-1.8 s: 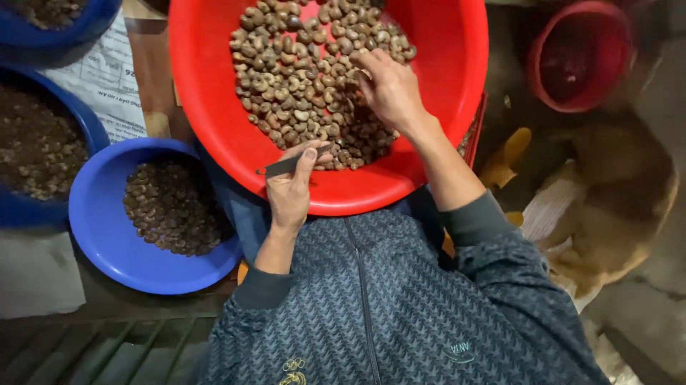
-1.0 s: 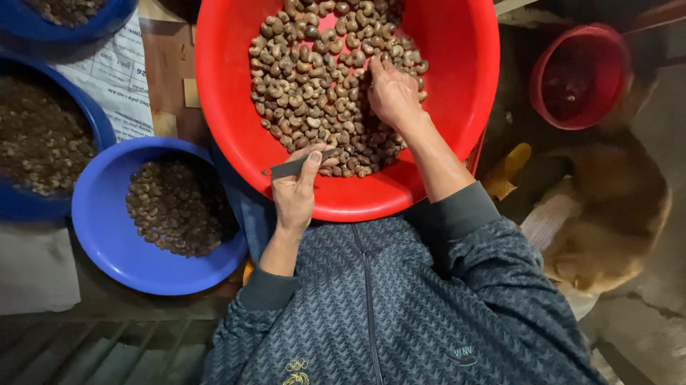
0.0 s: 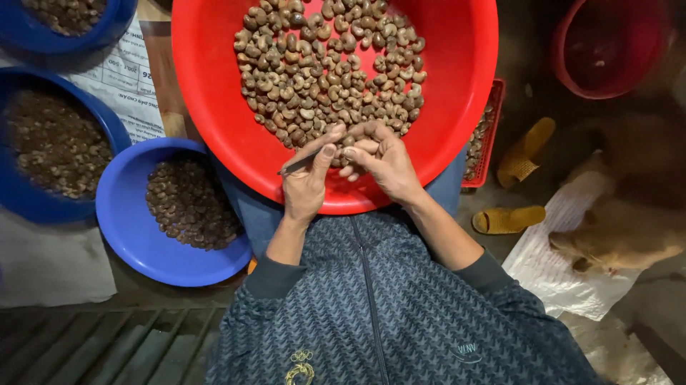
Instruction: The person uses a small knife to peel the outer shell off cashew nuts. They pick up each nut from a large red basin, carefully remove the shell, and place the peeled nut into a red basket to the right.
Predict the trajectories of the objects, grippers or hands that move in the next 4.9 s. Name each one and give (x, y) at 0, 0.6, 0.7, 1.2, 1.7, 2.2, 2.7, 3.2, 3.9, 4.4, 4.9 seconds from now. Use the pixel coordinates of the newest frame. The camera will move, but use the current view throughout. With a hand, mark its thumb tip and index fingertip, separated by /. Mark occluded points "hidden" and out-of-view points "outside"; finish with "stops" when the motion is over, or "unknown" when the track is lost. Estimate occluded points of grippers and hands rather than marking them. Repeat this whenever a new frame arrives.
small dark knife: (304, 161) (304, 164) (303, 161) (305, 164) (309, 155) (310, 155) (282, 162) (275, 163) (298, 167) (299, 167) (295, 162)
handful of cashew nuts: (347, 147) (348, 144) (348, 143) (354, 148) (527, 110) (532, 128) hidden hidden hidden hidden hidden
left hand: (334, 147)/(340, 136) (334, 151)/(343, 140) (326, 148)/(336, 137) (331, 151)/(339, 141) (329, 147)/(335, 135) (331, 144)/(339, 134) (301, 151)/(312, 141) (291, 152)/(302, 140) (324, 155)/(334, 145) (328, 156)/(337, 148) (319, 154)/(329, 148)
right hand: (350, 151)/(353, 132) (352, 149)/(356, 129) (352, 150)/(357, 131) (349, 153)/(355, 137) (516, 111)/(538, 100) (518, 115)/(530, 104) (371, 47)/(367, 26) (341, 62)/(346, 40) (349, 157)/(350, 139) (345, 163)/(345, 132) (348, 162)/(344, 133)

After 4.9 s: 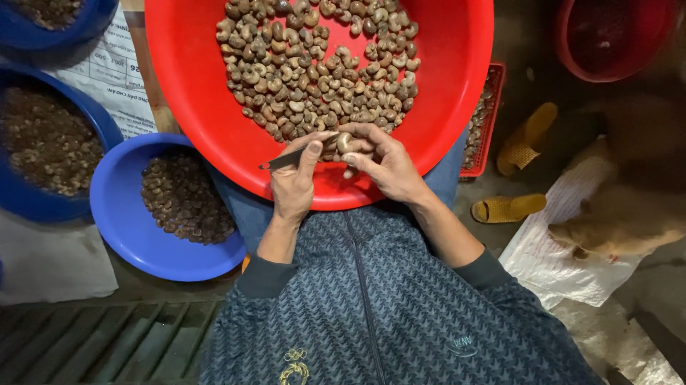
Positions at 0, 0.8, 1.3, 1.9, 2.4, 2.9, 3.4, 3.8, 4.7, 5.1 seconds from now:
small dark knife: (294, 157) (297, 158) (302, 163) (297, 153) (289, 154) (282, 161) (274, 163) (288, 165) (294, 167) (294, 165)
handful of cashew nuts: (348, 144) (346, 141) (345, 143) (520, 104) hidden hidden hidden hidden hidden hidden
handful of cashew nuts: hidden hidden hidden hidden hidden hidden hidden (351, 133) (343, 143) (340, 144)
left hand: (318, 148)/(328, 141) (324, 146)/(330, 136) (333, 148)/(339, 137) (322, 141)/(329, 131) (313, 141)/(320, 130) (303, 148)/(310, 136) (292, 150)/(299, 138) (311, 146)/(321, 135) (325, 151)/(332, 144) (323, 150)/(330, 141)
right hand: (348, 155)/(343, 125) (337, 155)/(339, 121) (348, 150)/(344, 124) (513, 109)/(525, 87) (491, 137)/(506, 124) (375, 50)/(374, 27) (356, 50)/(366, 40) (360, 125)/(352, 116) (338, 155)/(340, 126) (336, 156)/(339, 131)

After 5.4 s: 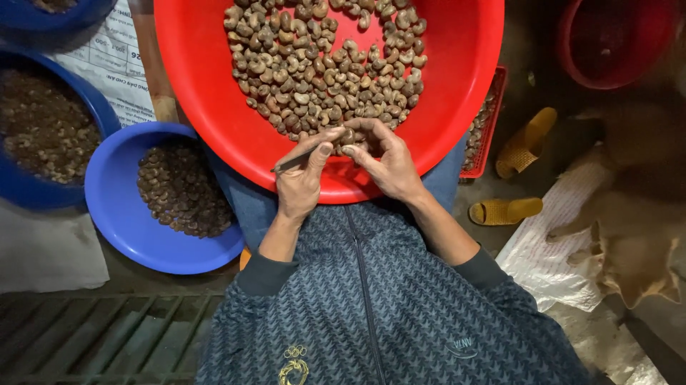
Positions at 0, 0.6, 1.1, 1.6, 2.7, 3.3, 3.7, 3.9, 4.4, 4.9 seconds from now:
small dark knife: (301, 158) (305, 149) (306, 149) (266, 154) (259, 153) (287, 164) (292, 164) (295, 166) (283, 156) (291, 153)
handful of cashew nuts: (349, 138) (527, 120) hidden hidden hidden hidden hidden hidden hidden hidden
left hand: (333, 144)/(340, 136) (329, 138)/(338, 129) (327, 137)/(332, 125) (289, 143)/(291, 128) (270, 142)/(271, 128) (301, 155)/(309, 138) (303, 153)/(314, 141) (304, 156)/(316, 143) (307, 143)/(313, 135) (321, 139)/(325, 128)
right hand: (345, 150)/(348, 125) (512, 114)/(524, 100) (523, 122)/(536, 111) (346, 69)/(344, 43) (292, 103)/(295, 91) (329, 145)/(318, 124) (321, 149)/(314, 123) (321, 149)/(310, 123) (323, 151)/(324, 122) (335, 142)/(337, 112)

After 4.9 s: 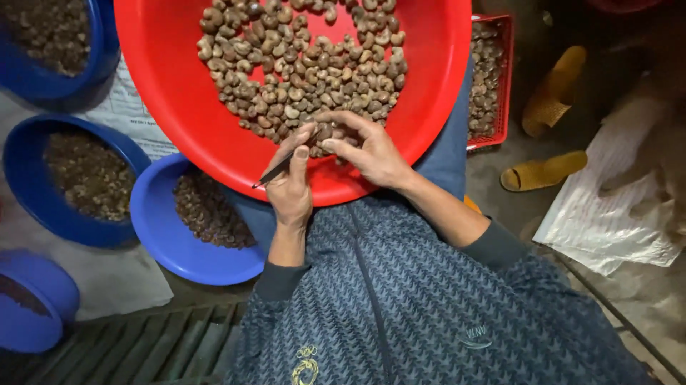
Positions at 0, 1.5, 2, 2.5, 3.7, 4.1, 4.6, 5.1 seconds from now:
small dark knife: (281, 167) (277, 163) (274, 164) (234, 175) (270, 167) (273, 162) (273, 162) (377, 134)
handful of cashew nuts: (325, 133) (513, 59) hidden hidden hidden hidden hidden hidden
pale cashew nut: hidden hidden hidden hidden (317, 135) (458, 85) hidden hidden
left hand: (307, 147)/(309, 136) (296, 148)/(302, 135) (291, 152)/(294, 139) (250, 161)/(253, 145) (290, 152)/(294, 140) (292, 149)/(297, 137) (290, 149)/(297, 137) (397, 131)/(403, 93)
right hand: (325, 145)/(321, 116) (507, 66)/(513, 42) (499, 92)/(505, 80) (328, 90)/(309, 72) (324, 142)/(320, 130) (459, 92)/(457, 80) (471, 114)/(480, 107) (391, 163)/(385, 171)

